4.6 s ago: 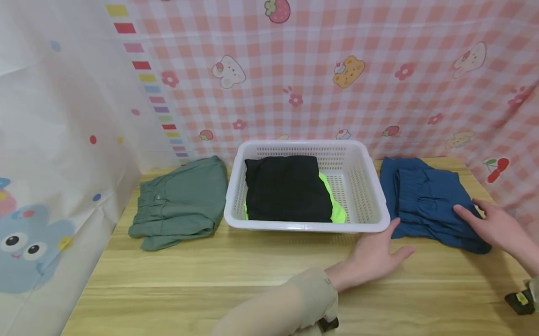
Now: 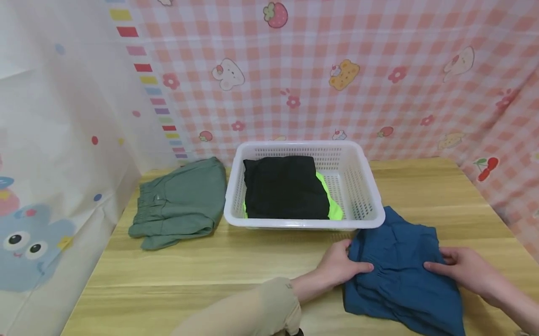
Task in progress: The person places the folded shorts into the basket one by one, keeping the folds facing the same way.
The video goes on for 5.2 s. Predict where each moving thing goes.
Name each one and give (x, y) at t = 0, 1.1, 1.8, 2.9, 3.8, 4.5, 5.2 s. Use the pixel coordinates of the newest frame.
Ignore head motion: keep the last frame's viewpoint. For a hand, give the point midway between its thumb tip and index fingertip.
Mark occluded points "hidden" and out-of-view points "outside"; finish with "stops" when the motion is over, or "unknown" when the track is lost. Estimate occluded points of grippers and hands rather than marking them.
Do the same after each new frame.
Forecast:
folded blue shorts: (402, 273) (358, 282) (319, 284) (324, 285) (323, 269) (314, 217) (302, 175)
left hand: (360, 251) (323, 263) (286, 265) (288, 258) (282, 246) (267, 201) (257, 166)

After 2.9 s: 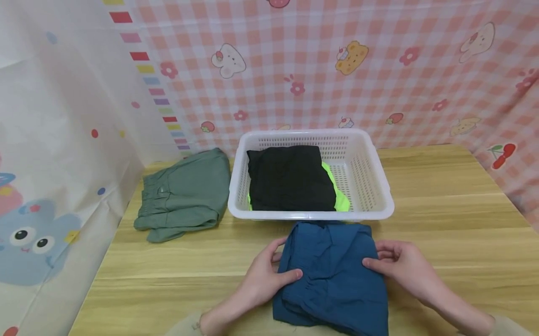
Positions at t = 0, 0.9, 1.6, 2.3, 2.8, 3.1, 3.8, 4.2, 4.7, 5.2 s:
folded blue shorts: (331, 276) (330, 261) (321, 209) (307, 166) (300, 155) (296, 154) (294, 165) (294, 171) stops
left hand: (294, 249) (287, 238) (271, 193) (261, 157) (258, 145) (256, 144) (259, 154) (260, 158) (260, 160) (264, 161)
right hand: (359, 251) (361, 239) (356, 189) (340, 147) (326, 135) (319, 134) (311, 146) (313, 157) (317, 168) (315, 166)

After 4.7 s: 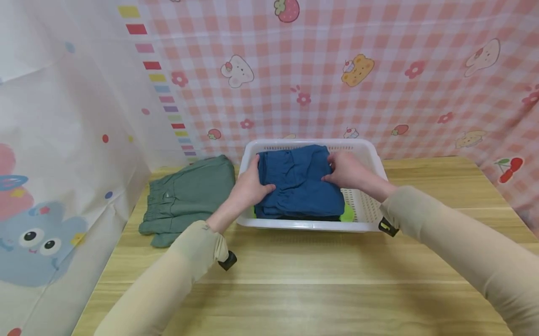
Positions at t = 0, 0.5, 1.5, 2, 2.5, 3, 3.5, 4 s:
left hand: (265, 168) (270, 169) (274, 179) (276, 181) (276, 181) (274, 178) (273, 177) (264, 181)
right hand: (322, 177) (320, 175) (316, 181) (316, 187) (317, 190) (320, 181) (325, 175) (315, 182)

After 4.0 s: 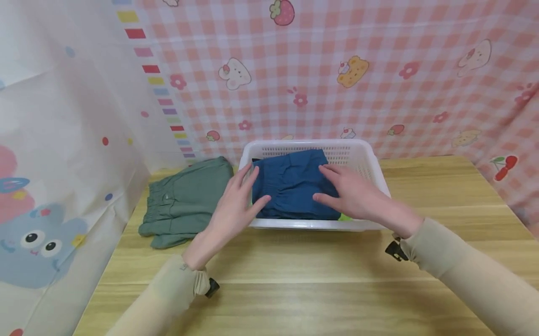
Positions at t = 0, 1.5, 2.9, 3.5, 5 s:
folded gray-green shorts: (188, 202) (188, 202) (188, 202) (189, 201) (191, 218)
left hand: (262, 181) (207, 207) (158, 205) (153, 205) (168, 220)
right hand: (313, 181) (237, 222) (199, 216) (219, 199) (212, 227)

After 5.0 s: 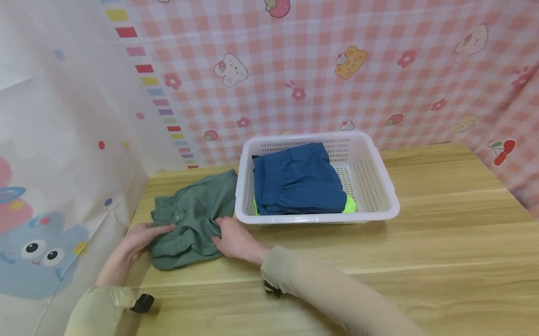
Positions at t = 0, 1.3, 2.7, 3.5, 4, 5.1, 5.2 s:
folded gray-green shorts: (194, 219) (189, 229) (190, 251) (181, 254) (174, 250) (192, 216) (196, 212)
right hand: (215, 226) (222, 211) (227, 231) (213, 235) (203, 230) (214, 197) (218, 193)

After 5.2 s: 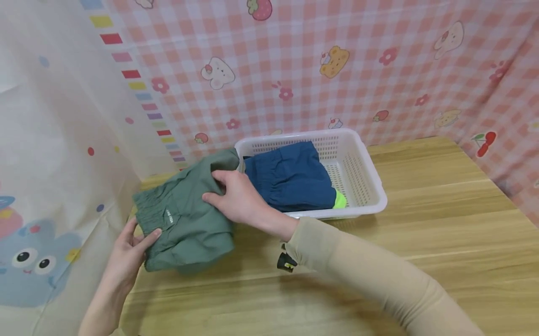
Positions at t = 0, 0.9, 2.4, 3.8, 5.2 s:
folded gray-green shorts: (187, 214) (221, 180) (288, 169) (291, 175) (292, 176)
left hand: (161, 217) (190, 183) (248, 157) (253, 167) (260, 174)
right hand: (209, 194) (243, 154) (315, 150) (318, 169) (320, 183)

